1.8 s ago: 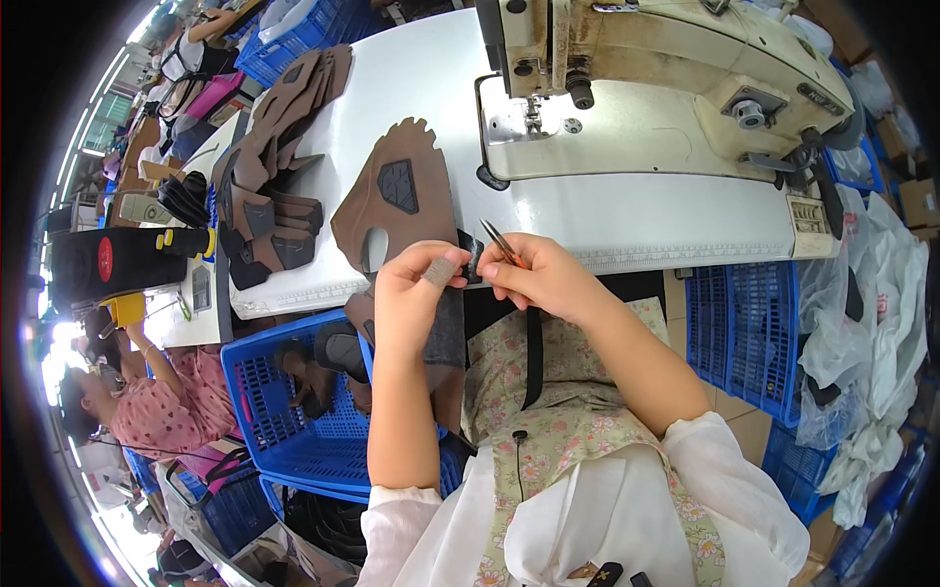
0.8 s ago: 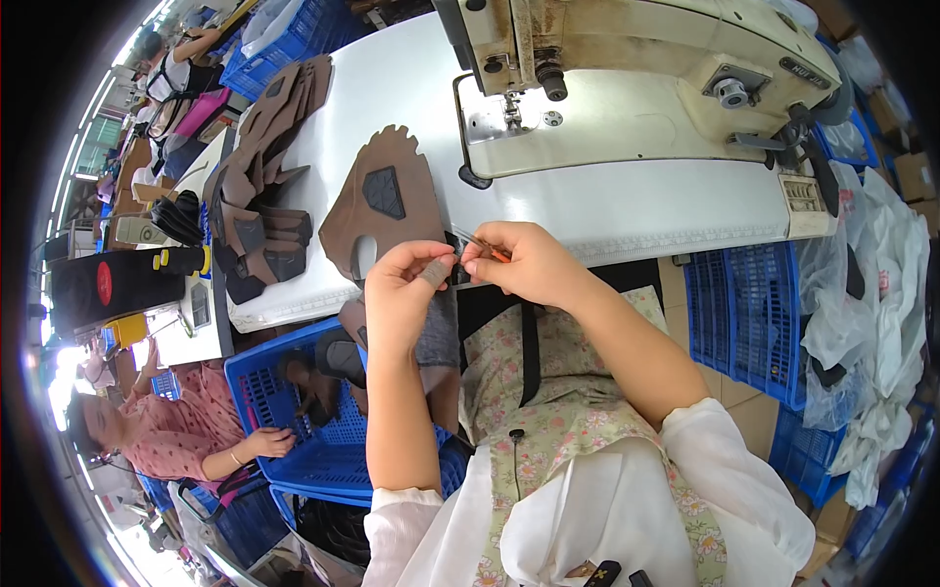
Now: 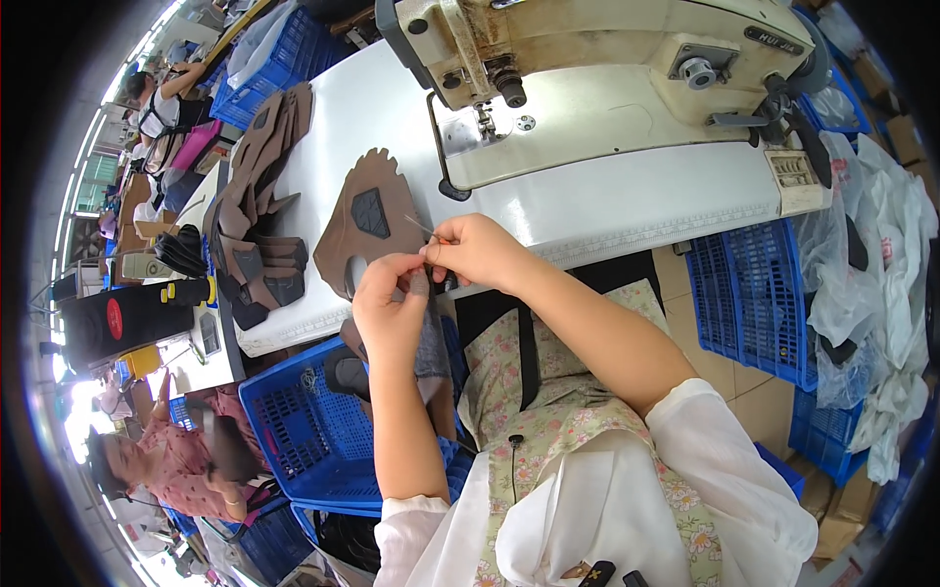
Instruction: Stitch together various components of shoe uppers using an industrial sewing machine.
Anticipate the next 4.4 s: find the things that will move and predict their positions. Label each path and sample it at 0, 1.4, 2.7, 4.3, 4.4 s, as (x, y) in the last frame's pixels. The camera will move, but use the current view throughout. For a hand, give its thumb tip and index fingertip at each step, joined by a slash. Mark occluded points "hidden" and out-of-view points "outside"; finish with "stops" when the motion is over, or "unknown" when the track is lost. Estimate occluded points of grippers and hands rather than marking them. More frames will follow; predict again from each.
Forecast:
orange-handled thread snips: (427, 232) (435, 243) (436, 250) (456, 257) (457, 261)
brown shoe upper with black patches: (394, 257) (385, 262) (394, 274) (404, 310) (404, 310)
left hand: (418, 273)/(415, 256) (413, 267)/(402, 250) (402, 293)/(389, 280) (404, 297)/(408, 278) (422, 320)/(430, 295)
right hand: (423, 250)/(431, 264) (423, 258)/(417, 257) (440, 261)/(441, 243) (431, 284)/(443, 264) (428, 282)/(444, 267)

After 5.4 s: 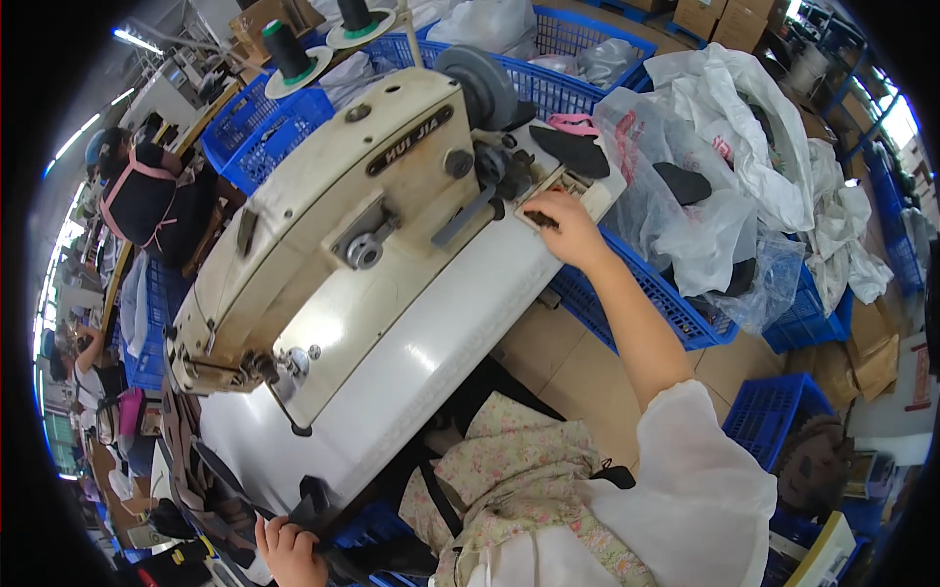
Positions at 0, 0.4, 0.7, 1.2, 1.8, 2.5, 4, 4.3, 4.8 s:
orange-handled thread snips: (545, 220) (562, 211) stops
brown shoe upper with black patches: (316, 536) (287, 510) (289, 513) (289, 500) (275, 540) (348, 520) (382, 503) (387, 483) (387, 485)
left hand: (313, 550)/(312, 544) (312, 540)/(312, 530) (310, 541)/(310, 530) (312, 534)/(311, 524) (244, 532)/(232, 539) (264, 514)/(258, 507) (319, 429)/(321, 407) (334, 388)/(323, 372) (295, 406)/(291, 406)
right hand: (548, 223)/(529, 209) (572, 165)/(554, 163) (540, 116)/(539, 117) (502, 125)/(502, 108) (562, 64)/(562, 82) (485, 444)/(407, 394) (366, 420)/(351, 407) (383, 432)/(362, 403) (366, 437)/(348, 408)

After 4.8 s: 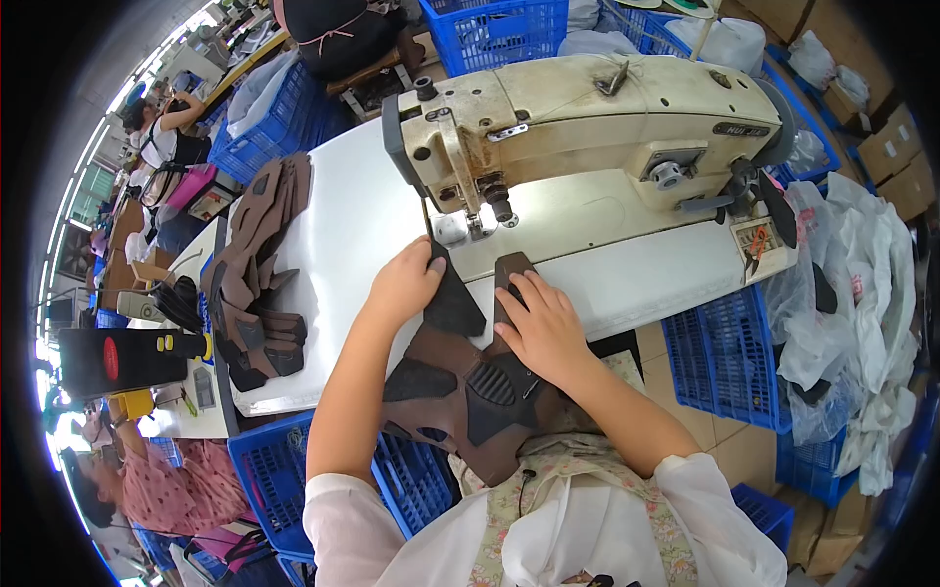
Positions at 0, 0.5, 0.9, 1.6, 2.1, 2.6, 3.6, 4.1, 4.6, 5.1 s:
brown shoe upper with black patches: (485, 384) (494, 371) (491, 371) (492, 371) (495, 351) (498, 341) stops
left hand: (440, 259)/(430, 256) (471, 272)/(457, 262) (476, 310)/(471, 273) (476, 302)/(472, 264) (473, 281)/(468, 245) (473, 273)/(466, 237) stops
right hand: (501, 328)/(503, 291) (496, 312)/(492, 276) (504, 310)/(496, 275) (505, 309)/(497, 276) (502, 288)/(492, 256) (501, 276)/(490, 246) stops

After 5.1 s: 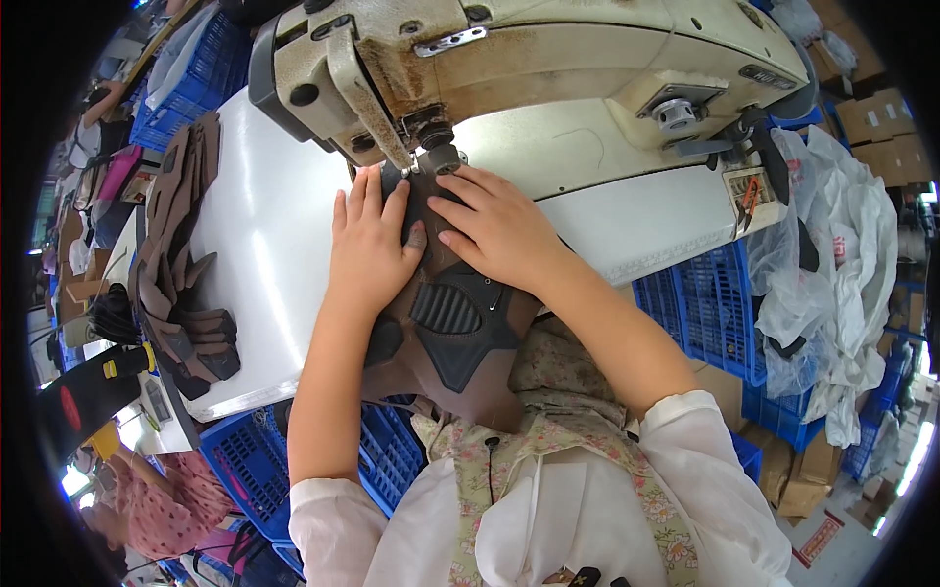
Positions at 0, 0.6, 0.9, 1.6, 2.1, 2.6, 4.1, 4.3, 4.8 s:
brown shoe upper with black patches: (451, 310) (452, 307) (456, 304) (462, 292) (452, 266) (446, 249) (463, 229) (506, 196) (520, 190)
left hand: (411, 226)/(401, 184) (434, 262)/(425, 229) (430, 252)/(422, 219) (434, 256)/(425, 230) (427, 231)/(415, 216) (419, 211)/(408, 196) (392, 215)/(383, 180) (423, 216)/(405, 179) (381, 217)/(396, 183)
right hand: (447, 239)/(435, 198) (452, 280)/(456, 212) (454, 271)/(460, 205) (461, 262)/(467, 202) (456, 236)/(463, 180) (447, 214)/(454, 159) (555, 204)/(546, 181) (585, 125)/(578, 115) (409, 274)/(412, 231)

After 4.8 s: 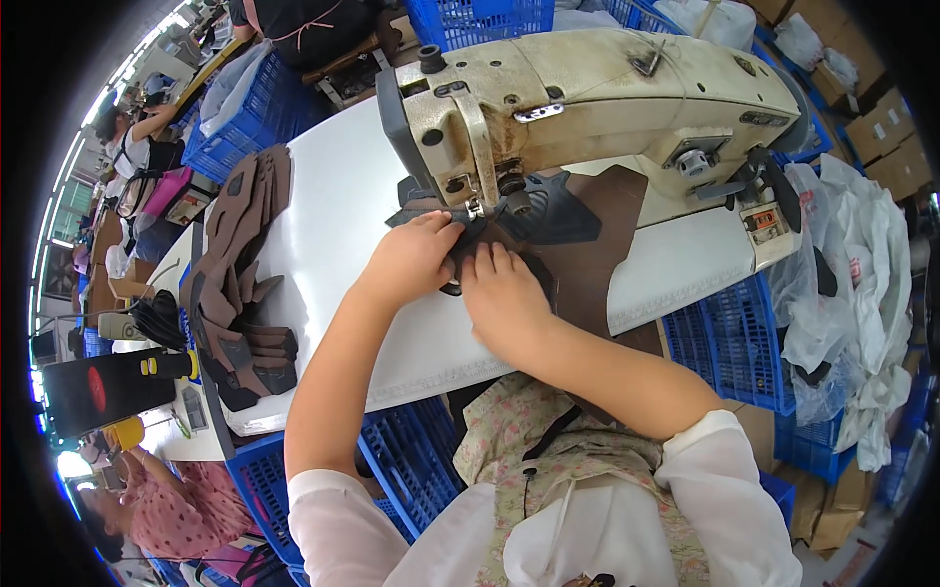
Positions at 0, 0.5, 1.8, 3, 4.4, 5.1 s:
brown shoe upper with black patches: (566, 235) (561, 239) (563, 237) (560, 233) (547, 250) (526, 230)
left hand: (443, 256)/(457, 226) (430, 255)/(453, 237) (429, 248)/(449, 234) (424, 233)/(445, 218) (416, 221)/(447, 206) (445, 259)/(447, 231)
right hand: (468, 308)/(471, 269) (477, 293)/(472, 264) (483, 292)/(476, 269) (472, 281)/(468, 261) (590, 412)/(614, 342) (574, 192)/(579, 162)

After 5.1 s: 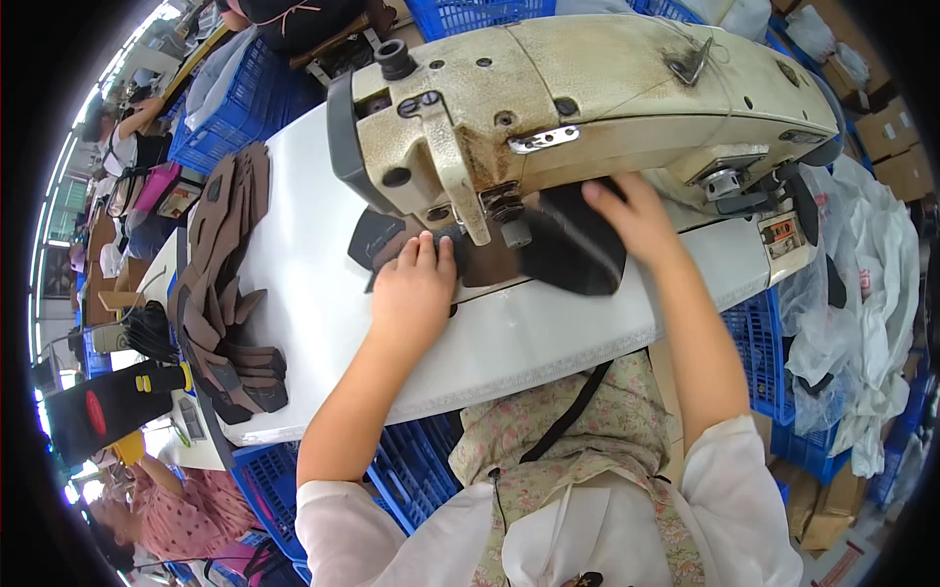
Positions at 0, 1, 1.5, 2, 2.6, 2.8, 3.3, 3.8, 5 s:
brown shoe upper with black patches: (526, 242) (525, 224) (514, 216) (508, 229) (511, 225) (509, 224) (509, 222) (509, 222) (500, 211)
left hand: (437, 272)/(440, 241) (437, 284)/(459, 241) (442, 283)/(462, 245) (444, 280)/(466, 245) (444, 281)/(463, 246) (441, 282)/(460, 247) (448, 280)/(465, 248) (445, 292)/(459, 257) (445, 275)/(459, 248)
right hand: (581, 201)/(587, 164) (495, 274)/(486, 252) (511, 260)/(495, 250) (505, 270)/(495, 258) (520, 268)/(494, 256) (515, 269)/(498, 256) (515, 268)/(498, 255) (521, 266)/(500, 254) (508, 249)/(507, 243)

